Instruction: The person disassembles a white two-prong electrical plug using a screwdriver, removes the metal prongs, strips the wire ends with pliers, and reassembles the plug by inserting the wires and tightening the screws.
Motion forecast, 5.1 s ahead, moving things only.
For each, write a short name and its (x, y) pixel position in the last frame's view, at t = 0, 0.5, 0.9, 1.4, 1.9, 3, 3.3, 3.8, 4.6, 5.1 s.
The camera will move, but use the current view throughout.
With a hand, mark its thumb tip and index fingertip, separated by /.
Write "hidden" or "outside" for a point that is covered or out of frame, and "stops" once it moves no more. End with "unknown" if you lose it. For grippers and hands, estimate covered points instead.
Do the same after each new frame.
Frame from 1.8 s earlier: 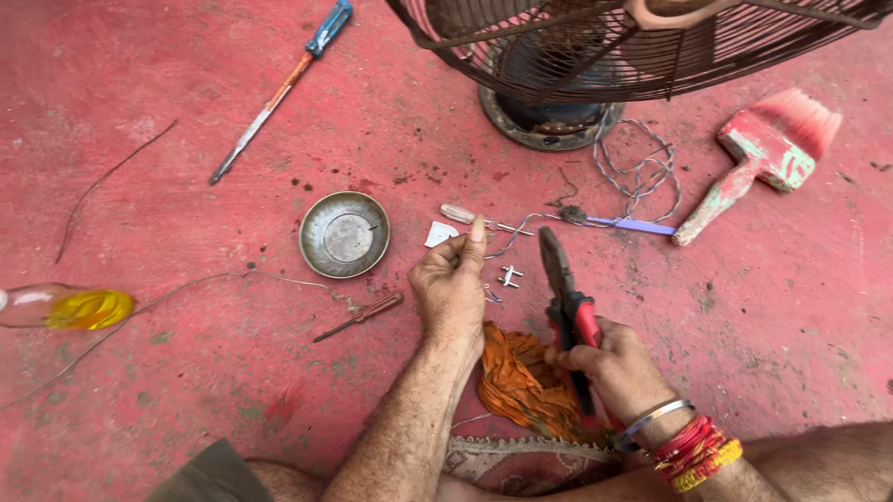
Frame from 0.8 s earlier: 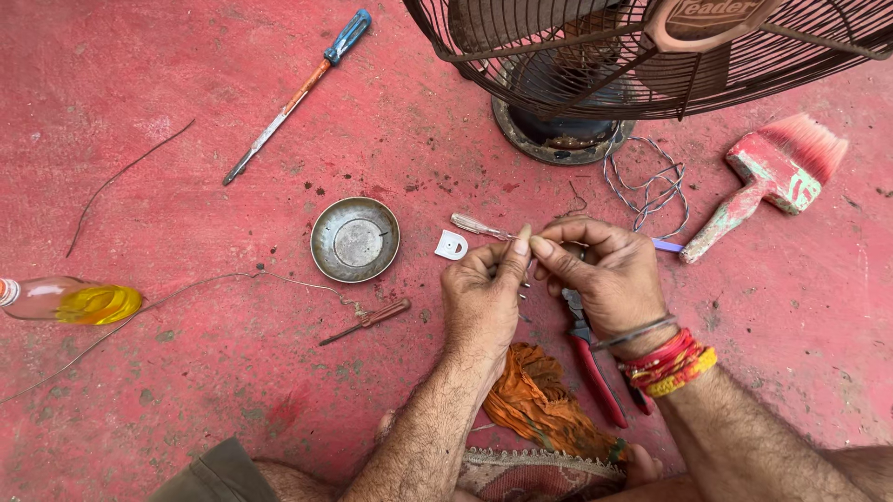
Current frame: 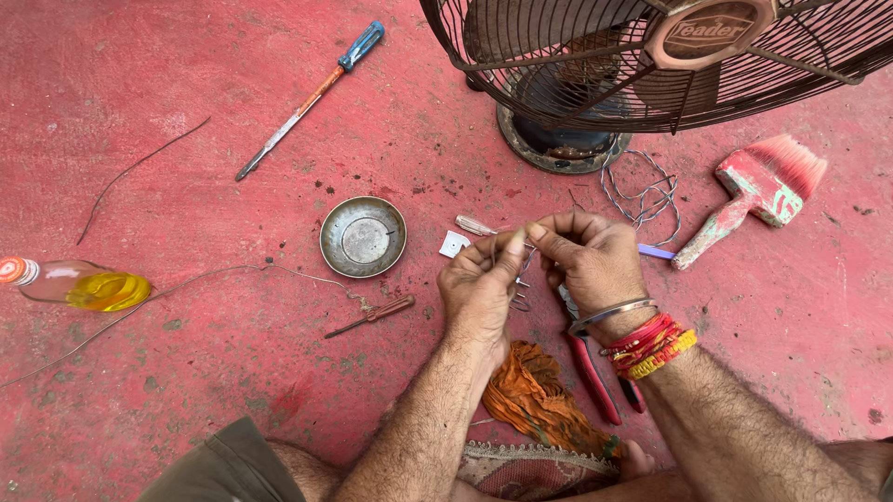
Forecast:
red and black pliers: (580, 337) (580, 337) (580, 337) (580, 337) hidden (587, 270) (577, 257) (568, 264) stops
twisted fan power cord: (529, 245) (522, 239) (530, 230) (536, 233) (549, 234) (525, 250) (535, 252) (552, 221) (558, 219) (559, 220)
left hand: (519, 239)/(517, 240) (511, 214)/(520, 242) (527, 223)/(527, 234) (511, 210)/(521, 216) (495, 199)/(514, 205) (507, 212)/(513, 193) (519, 217)/(526, 200) (526, 215)/(529, 194) stops
right hand: (535, 229)/(535, 234) (537, 216)/(539, 210) (542, 222)/(536, 230) (556, 237)/(553, 246) (566, 264)/(558, 270) (575, 349)/(556, 338) (563, 331)/(550, 317) (552, 329)/(555, 321) (547, 328)/(552, 324) (552, 329)/(544, 320)

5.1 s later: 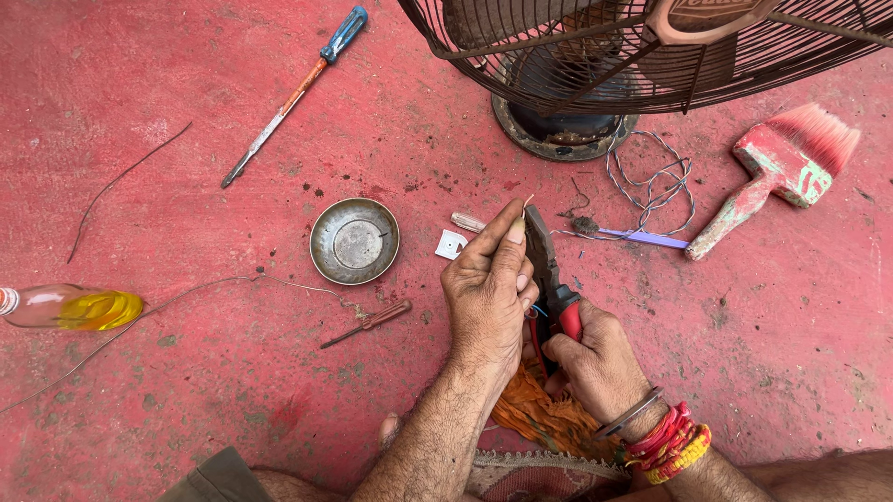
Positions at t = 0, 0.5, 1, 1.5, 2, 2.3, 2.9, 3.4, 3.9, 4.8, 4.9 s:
red and black pliers: (558, 297) (558, 297) (562, 298) (529, 307) (536, 317) (529, 312) (531, 319) (536, 345) (565, 314) (552, 319) (554, 320)
twisted fan power cord: (555, 231) (555, 233) (532, 256) (527, 234) (524, 237) (521, 236) (525, 242) (523, 244) (507, 241) (524, 223) (521, 226)
left hand: (522, 231)/(524, 202) (520, 229)/(524, 202) (522, 227)/(520, 207) (488, 221)/(506, 232) (491, 225)/(500, 253) (479, 216)/(481, 248) (479, 223)/(481, 248) (461, 225)/(466, 240) (478, 225)/(484, 237) (491, 224)/(505, 248) (492, 221)/(507, 254)
right hand: (554, 344)/(545, 334) (552, 347)/(540, 335) (556, 351)/(549, 321) (503, 349)/(500, 327) (514, 344)/(527, 347) (512, 354)/(521, 353) (511, 353)/(532, 352) (526, 396)/(534, 377) (549, 353)/(546, 344) (547, 367)/(541, 361) (544, 365)/(541, 360)

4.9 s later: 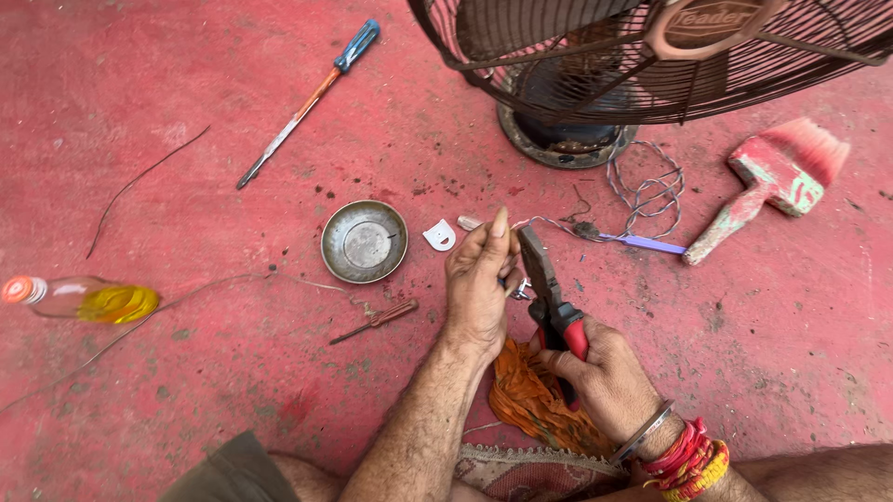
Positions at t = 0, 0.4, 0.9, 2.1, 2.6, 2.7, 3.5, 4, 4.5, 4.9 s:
red and black pliers: (557, 312) (558, 310) (574, 295) (561, 307) (561, 307) (561, 307) (577, 296) stops
twisted fan power cord: (527, 220) (526, 223) (522, 242) (551, 240) (536, 237) (538, 236) (533, 255) (533, 264) stops
left hand: (500, 215)/(514, 248) (504, 218)/(516, 254) (506, 226)/(520, 243) (548, 254)/(550, 246) (530, 246)/(531, 232) (526, 242)/(527, 228) (521, 225)/(528, 208) (522, 233)/(527, 208) stops
right hand: (547, 355)/(544, 351) (551, 353)/(552, 344) (572, 335)/(575, 326) (560, 237)/(560, 247) (559, 278)/(583, 251) (550, 320)/(601, 273) (582, 353)/(567, 327) (580, 346)/(570, 322) stops

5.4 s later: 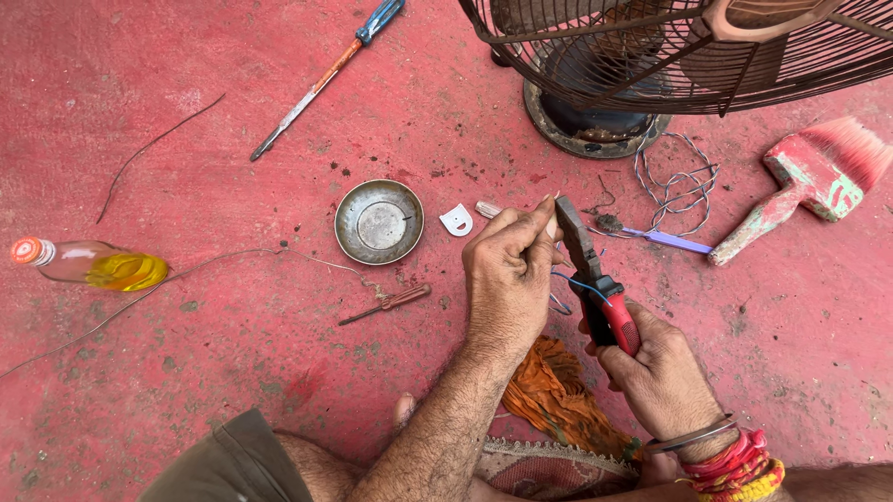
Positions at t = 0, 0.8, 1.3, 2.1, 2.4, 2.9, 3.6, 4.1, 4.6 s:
red and black pliers: (599, 290) (593, 294) (596, 291) (594, 294) (594, 295) (677, 239) (631, 289) (627, 316) (627, 316)
twisted fan power cord: (561, 259) (558, 261) (563, 261) (564, 264) (560, 265) (558, 225) (564, 233) (559, 240) (559, 216)
left hand: (551, 222)/(557, 194) (545, 225)/(552, 199) (547, 225)/(555, 198) (547, 225)/(555, 203) (544, 222)/(553, 202) (535, 243)/(542, 230) (544, 218)/(548, 198) (544, 198)/(558, 194) (563, 222)/(572, 220)
right hand: (604, 345)/(592, 323) (596, 369)/(584, 335) (601, 367)/(586, 334) (594, 372)/(585, 346) (598, 373)/(582, 341) (726, 266)/(704, 216) (646, 333)/(667, 300) (602, 202)/(599, 180) (570, 183)/(571, 188)

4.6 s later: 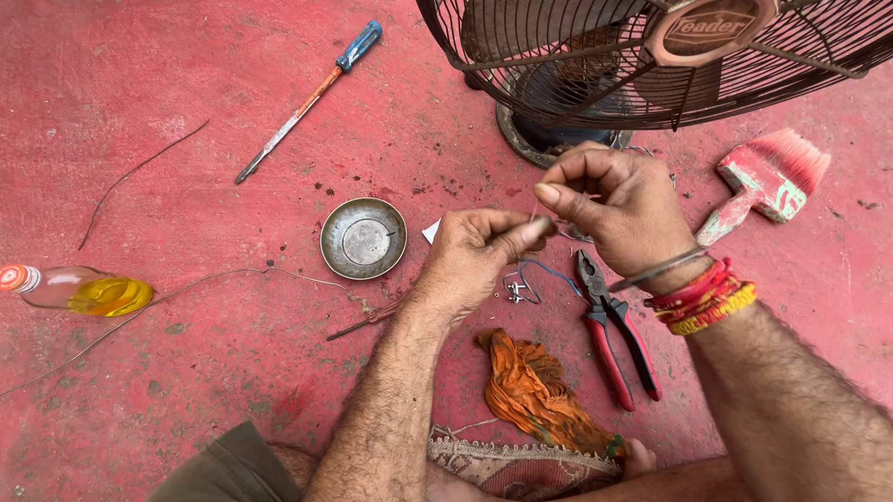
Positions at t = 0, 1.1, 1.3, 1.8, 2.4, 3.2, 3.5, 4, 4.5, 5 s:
left hand: (540, 228)/(548, 227) (531, 221)/(514, 224) (535, 222)/(517, 226) (539, 227)/(524, 226) (523, 212)/(508, 224) (537, 227)/(518, 230) (540, 235)/(535, 235) (543, 218)/(518, 234) (548, 219)/(526, 239) (553, 234)/(539, 231)
right hand: (545, 192)/(546, 196) (539, 196)/(547, 193) (554, 195)/(550, 202) (555, 214)/(536, 171) (533, 201)/(538, 216) (532, 202)/(531, 195) (534, 221)/(534, 214) (525, 211)/(532, 194) (533, 211)/(544, 200) (544, 227)/(533, 199)

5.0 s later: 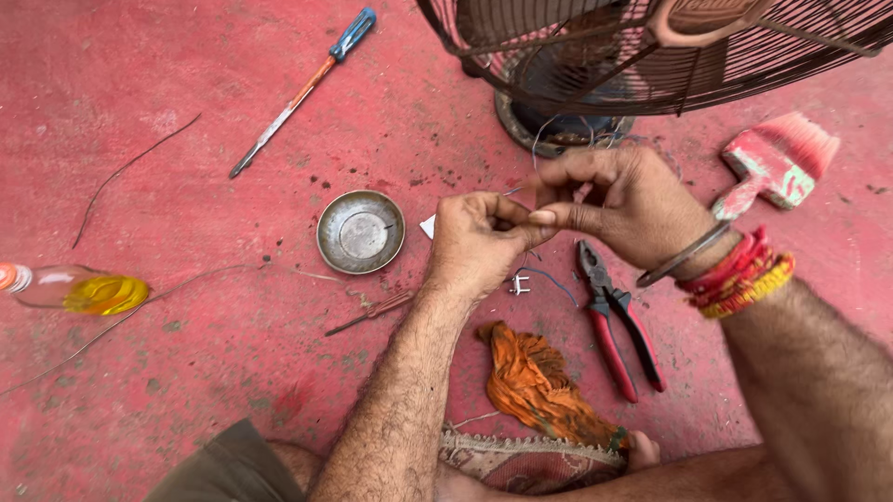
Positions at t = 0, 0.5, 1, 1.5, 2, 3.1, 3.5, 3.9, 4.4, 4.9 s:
twisted fan power cord: (534, 209) (533, 219) (544, 220) (550, 221) (549, 228) (526, 205) (518, 244) (539, 208) (522, 188) (533, 176)
left hand: (551, 227)/(536, 224) (546, 237)/(518, 234) (542, 231)/(527, 231) (552, 234)/(528, 236) (559, 243)/(533, 242) (536, 210)/(515, 216) (511, 186)/(500, 199) (544, 189)/(551, 202) (507, 160)/(506, 176) (521, 159)/(515, 172)
right hand: (541, 219)/(529, 191) (543, 228)/(557, 219) (576, 180)/(581, 240) (555, 213)/(564, 206) (553, 227)/(563, 217) (602, 241)/(582, 253) (558, 278)/(556, 257) (558, 201)/(556, 182) (553, 176)/(560, 139) (569, 157)/(568, 149)

